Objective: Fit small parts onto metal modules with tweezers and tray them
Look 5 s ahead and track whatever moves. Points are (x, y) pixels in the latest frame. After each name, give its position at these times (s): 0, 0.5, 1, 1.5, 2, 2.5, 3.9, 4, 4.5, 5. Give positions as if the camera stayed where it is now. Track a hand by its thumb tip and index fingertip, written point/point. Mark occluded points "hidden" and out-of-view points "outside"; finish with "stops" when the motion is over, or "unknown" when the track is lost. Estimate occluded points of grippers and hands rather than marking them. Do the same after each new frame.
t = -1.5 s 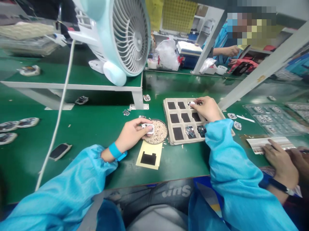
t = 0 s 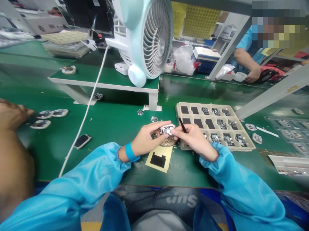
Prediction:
black tweezers: (182, 125) (183, 126) (182, 126) (180, 126) (180, 129) (180, 128) (175, 135) (173, 133) (175, 131) (192, 129)
white square module housing: (167, 130) (171, 129) (174, 126) (182, 126) (185, 128) (184, 127) (170, 132) (170, 132) (131, 103) (124, 98)
white square module housing: (146, 97) (146, 97) (146, 97) (146, 97) (146, 97) (146, 97) (146, 97) (146, 97) (146, 97) (137, 98)
small circuit board: (168, 130) (168, 130) (168, 129) (168, 129) (169, 132) (168, 130) (165, 133) (164, 132) (130, 102) hidden
left hand: (168, 136)/(171, 123) (169, 135)/(170, 122) (170, 135)/(170, 121) (170, 135)/(172, 123) (170, 135)/(173, 126) (172, 134)/(172, 127) (165, 134)/(170, 130) (165, 134)/(170, 131) (133, 103)/(131, 99) (138, 101)/(133, 95)
right hand: (170, 132)/(175, 137) (170, 131)/(174, 136) (170, 132)/(174, 128) (170, 133)/(172, 130) (170, 135)/(171, 132) (171, 134)/(171, 131) (173, 135)/(169, 133) (172, 136)/(168, 133) (176, 132)/(171, 129) (188, 123)/(183, 130)

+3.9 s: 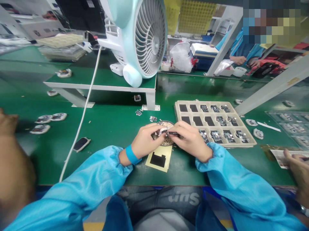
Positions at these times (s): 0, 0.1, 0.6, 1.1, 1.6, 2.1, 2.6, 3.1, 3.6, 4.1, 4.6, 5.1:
black tweezers: (174, 134) (171, 132) (173, 129) (190, 127) (167, 145) (167, 144) (177, 136) (183, 128) (190, 126) (183, 130) stops
white square module housing: (163, 132) (163, 132) (127, 103) (118, 99) (107, 94) stops
white square module housing: (137, 98) (137, 98) (137, 98) (132, 98) (133, 102) (152, 121) (157, 128) stops
small circuit board: (163, 132) (162, 132) (128, 103) hidden hidden hidden hidden hidden hidden hidden hidden hidden
left hand: (164, 133)/(168, 129) (163, 133)/(168, 130) (130, 103)/(128, 99) (136, 102)/(131, 95) (140, 103)/(135, 99) (162, 122)/(160, 116) (164, 127)/(162, 124) (165, 128)/(162, 125) (165, 129)/(162, 125) (164, 128)/(162, 124) stops
right hand: (171, 134)/(167, 132) (170, 135)/(167, 132) (174, 131)/(169, 128) (185, 121)/(181, 128) (160, 152)/(160, 148) (160, 151)/(159, 147) (168, 141)/(169, 140) (174, 130)/(174, 128) (180, 126)/(179, 126) (174, 131)/(172, 131) stops

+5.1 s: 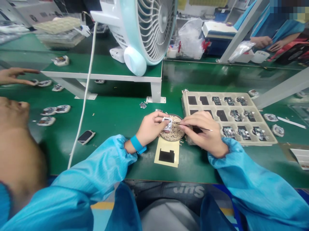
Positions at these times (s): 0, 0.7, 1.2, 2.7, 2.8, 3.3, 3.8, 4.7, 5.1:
black tweezers: (192, 126) (194, 128) (196, 124) (221, 122) (219, 122) (227, 120) (194, 118) (192, 117) (192, 117)
white square module housing: (167, 124) (168, 122) (174, 121) (165, 119) (167, 121) (169, 124) (175, 120) stops
small circuit board: hidden hidden hidden (216, 133) (215, 132) (215, 131) (178, 125) (175, 122) (175, 123)
left hand: (170, 121)/(169, 118) (171, 120)/(171, 115) (173, 123)/(175, 117) (173, 122)/(169, 110) (174, 122)/(170, 115) (172, 116)/(173, 118) (176, 131)/(176, 110) (177, 130)/(176, 112) (175, 128)/(178, 114)
right hand: (182, 127)/(181, 125) (182, 129)/(183, 127) (183, 127)/(183, 126) (214, 128)/(216, 128) (214, 132)/(217, 129) (215, 126)/(222, 125) (181, 124)/(182, 126) (181, 120)/(182, 126) (180, 120)/(182, 126)

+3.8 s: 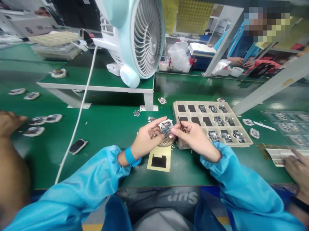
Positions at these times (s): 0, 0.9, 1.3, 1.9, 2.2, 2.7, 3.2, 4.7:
black tweezers: (182, 124) (180, 123) (180, 123) (182, 124) (182, 126) (182, 126) (182, 126) (174, 133)
left hand: (167, 136)/(167, 118) (168, 135)/(166, 119) (166, 134)/(168, 121) (169, 136)/(168, 121) (169, 137)/(169, 122) (169, 138)/(170, 123) (169, 138)/(169, 123) (165, 135)/(169, 132)
right hand: (170, 130)/(171, 132) (170, 126)/(172, 131) (170, 126)/(172, 132) (170, 131)/(173, 125) (169, 133)/(171, 126) (169, 132)/(172, 130) (169, 132)/(172, 131) (171, 136)/(170, 134)

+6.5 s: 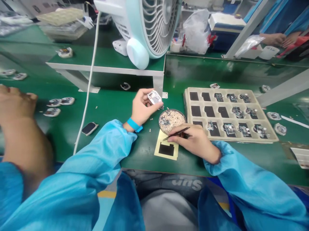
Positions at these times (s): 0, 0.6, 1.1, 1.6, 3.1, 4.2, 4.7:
black tweezers: (176, 133) (175, 134) (214, 107) (197, 119) (194, 118) (276, 88) (246, 102)
white square module housing: (154, 98) (168, 112) (169, 114) (169, 119) (170, 117) (170, 112) (171, 115)
left hand: (162, 104)/(155, 92) (170, 120)/(172, 105) (173, 114)/(171, 108) (170, 119)/(172, 114) (170, 114)/(172, 110) (173, 115)/(170, 104) (176, 118)/(173, 111)
right hand: (169, 140)/(169, 135) (169, 139)/(169, 137) (208, 104)/(207, 107) (184, 122)/(183, 118) (183, 121)/(184, 118) (264, 85)/(254, 92) (236, 112)/(239, 111)

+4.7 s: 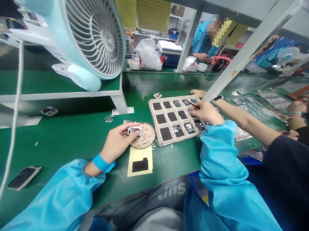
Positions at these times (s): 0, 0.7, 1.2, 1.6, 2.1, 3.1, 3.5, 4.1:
black tweezers: (194, 105) (158, 129) (152, 130) (153, 128) (153, 128) (153, 129) (154, 127) (155, 126)
white square module housing: (134, 131) (136, 134) (140, 132) stops
small circuit board: (192, 112) (143, 136) (137, 134) stops
left hand: (141, 131)/(139, 125) (136, 128)/(139, 127) (138, 142)/(142, 123) (141, 140)/(143, 124) (144, 137)/(143, 124) (142, 135)/(143, 124) stops
right hand: (190, 113)/(192, 112) (149, 133)/(144, 130) (143, 133)/(148, 130) (144, 131)/(150, 128) (144, 130)/(150, 128) (142, 135)/(143, 129) (144, 133)/(144, 131) (143, 133)/(145, 133)

